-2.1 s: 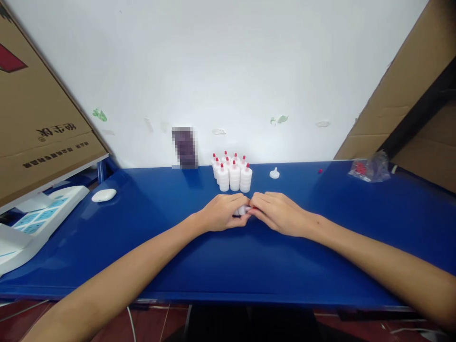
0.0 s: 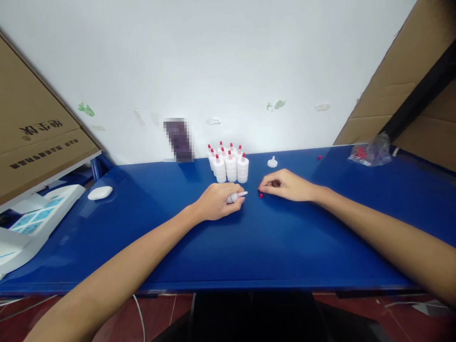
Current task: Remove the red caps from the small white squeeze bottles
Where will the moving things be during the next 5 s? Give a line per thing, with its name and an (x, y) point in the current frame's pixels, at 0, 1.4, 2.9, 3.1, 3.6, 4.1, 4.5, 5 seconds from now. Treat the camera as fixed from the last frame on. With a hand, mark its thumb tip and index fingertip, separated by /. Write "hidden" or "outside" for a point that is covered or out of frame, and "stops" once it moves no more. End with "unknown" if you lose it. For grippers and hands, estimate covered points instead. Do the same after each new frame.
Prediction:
white nozzle lid: (234, 197) (275, 153) (275, 161) stops
white nozzle lid: hidden hidden (231, 197) (240, 193) (242, 193) (246, 197) (246, 192) (242, 197)
small red cap: hidden (237, 191) (240, 194) (248, 189) (252, 189) (253, 191) (254, 192) (248, 195)
left hand: (243, 200)/(243, 196) (240, 190)/(235, 202) (232, 202)/(236, 199) (243, 198)/(244, 193) (251, 200)/(251, 188) (253, 197)/(249, 194) (248, 192)/(250, 187) (249, 199)/(246, 200)
right hand: (260, 190)/(261, 196) (283, 152)/(284, 157) (259, 190)/(263, 186) (247, 202)/(252, 203) (250, 194)/(257, 199) (254, 195)/(261, 202) (252, 191)/(265, 196) (248, 198)/(257, 202)

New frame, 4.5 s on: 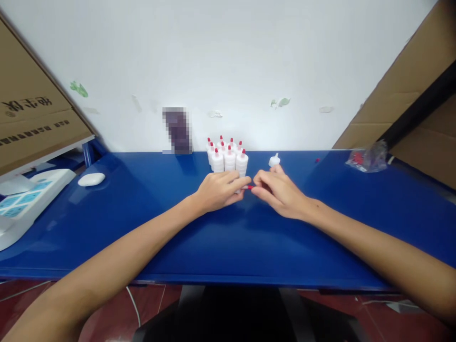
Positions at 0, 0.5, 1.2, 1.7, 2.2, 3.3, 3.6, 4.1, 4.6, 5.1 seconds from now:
white nozzle lid: (242, 188) (238, 193) (232, 195) (227, 188) (227, 188) (255, 176) (282, 148) (275, 154) stops
white nozzle lid: hidden hidden hidden hidden hidden (228, 190) (231, 189) (236, 187) (236, 185) (240, 191)
small red cap: (250, 188) (244, 192) hidden hidden (265, 191) (259, 192) (259, 192) hidden hidden hidden
small red cap: hidden hidden hidden hidden hidden (237, 187) (238, 186) (248, 185) (248, 182) (256, 184)
left hand: (244, 188)/(246, 183) (245, 195)/(242, 196) (235, 196)/(234, 191) (234, 192)/(234, 188) (234, 191)/(233, 188) (246, 192)/(241, 175) (232, 187)/(234, 189) (246, 191)/(247, 187) (246, 193)/(246, 184) (242, 194)/(249, 191)
right hand: (249, 187)/(261, 193) (244, 194)/(253, 199) (261, 185)/(266, 184) (260, 182)/(269, 186) (268, 193)/(266, 193) (265, 172)/(267, 178) (291, 147)/(289, 148) (281, 150)/(280, 151) (262, 171)/(268, 169) (250, 190)/(258, 198)

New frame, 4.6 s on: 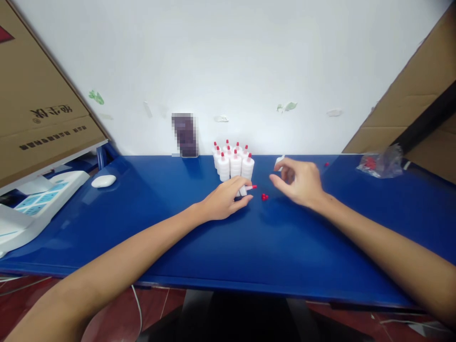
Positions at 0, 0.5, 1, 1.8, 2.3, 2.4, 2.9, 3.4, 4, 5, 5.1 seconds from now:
white nozzle lid: (243, 190) (247, 195) (245, 194) (245, 192) (287, 150) (285, 153) (283, 157) stops
small red cap: (254, 187) (262, 189) (270, 191) hidden hidden hidden hidden hidden hidden hidden hidden
left hand: (252, 198)/(252, 189) (249, 199)/(256, 196) (250, 200)/(255, 194) (253, 200)/(256, 190) (247, 192)/(248, 196) (248, 192)/(250, 195) (248, 192)/(250, 198) (255, 207)/(252, 199) (252, 201)/(250, 192) (251, 201)/(253, 182) (252, 202)/(253, 181)
right hand: (269, 176)/(275, 174) (257, 195)/(266, 203) (273, 193)/(276, 194) (256, 193)/(258, 196) (295, 147)/(294, 152) (292, 150)/(291, 155) (289, 154)/(291, 159) (247, 195)/(258, 201) (271, 180)/(275, 184) (256, 189)/(257, 193) (251, 192)/(253, 198)

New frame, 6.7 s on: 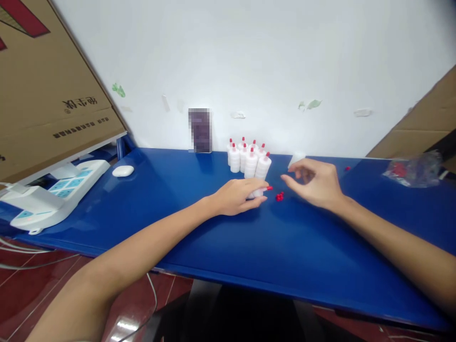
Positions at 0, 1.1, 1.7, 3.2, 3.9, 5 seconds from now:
white nozzle lid: (259, 191) (252, 182) (261, 197) (303, 170) (307, 171) (307, 171)
white nozzle lid: hidden hidden hidden (251, 191) (257, 202) (251, 192)
small red cap: (269, 188) (287, 190) hidden hidden hidden hidden
small red cap: hidden hidden hidden (261, 189) (268, 202) (282, 193)
left hand: (265, 201)/(269, 189) (259, 186)/(260, 179) (267, 210)/(261, 194) (259, 197)/(257, 193) (265, 209)/(259, 203) (259, 197)/(258, 193)
right hand: (284, 175)/(288, 173) (287, 193)/(291, 193) (274, 192)/(275, 196) (309, 169)/(307, 171) (266, 204)/(272, 210) (286, 196)/(289, 197)

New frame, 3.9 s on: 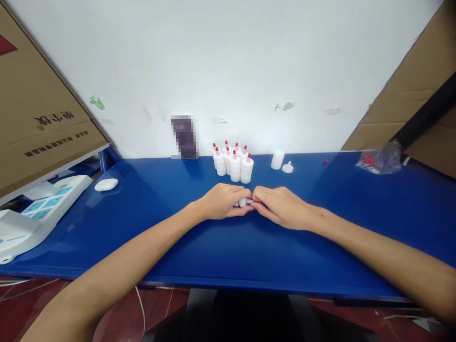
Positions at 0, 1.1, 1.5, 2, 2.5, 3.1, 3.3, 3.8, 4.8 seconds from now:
white nozzle lid: (243, 202) (238, 193) (238, 193) (249, 192) (292, 158) (288, 166) stops
white nozzle lid: hidden hidden hidden hidden hidden (243, 195) (247, 207) (239, 195) (239, 187)
small red cap: (254, 201) (268, 191) (267, 193) hidden hidden hidden hidden hidden hidden
small red cap: hidden hidden hidden hidden hidden (253, 192) (259, 202) hidden hidden
left hand: (252, 208)/(247, 203) (246, 197)/(246, 194) (246, 197)/(246, 193) (260, 203)/(260, 181) (243, 184)/(235, 195) (252, 200)/(252, 195) (255, 210)/(252, 204) (247, 196)/(246, 197) (246, 191)/(245, 188)
right hand: (252, 204)/(259, 209) (272, 193)/(275, 194) (271, 194)/(268, 194) (259, 193)/(261, 201) (299, 157)/(301, 165) (272, 177)/(276, 185) (252, 206)/(263, 208) (269, 186)/(279, 194) (272, 186)/(270, 187)

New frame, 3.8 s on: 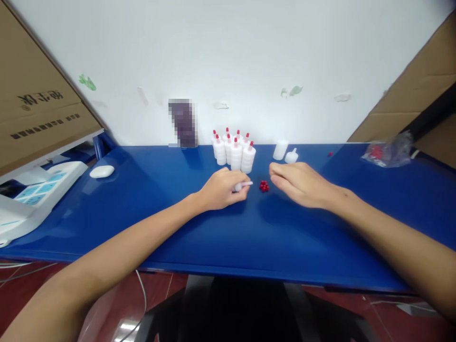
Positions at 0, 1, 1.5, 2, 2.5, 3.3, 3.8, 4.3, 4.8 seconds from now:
white nozzle lid: (239, 186) (239, 177) (260, 178) (296, 146) (293, 153) stops
small red cap: hidden hidden (253, 185) (252, 184) (251, 181) hidden hidden hidden (271, 184)
left hand: (247, 187)/(246, 188) (246, 182)/(246, 179) (253, 191)/(257, 171) (252, 188)/(254, 182) (253, 192)/(246, 185) (246, 188)/(255, 182) (247, 187)/(250, 184) stops
right hand: (271, 177)/(281, 185) (274, 178)/(271, 179) (269, 178)/(272, 184) (304, 146)/(302, 148) (270, 171)/(269, 173) (270, 181)/(281, 191) (274, 178)/(281, 184) (275, 183)/(282, 187) (273, 185)/(276, 185)

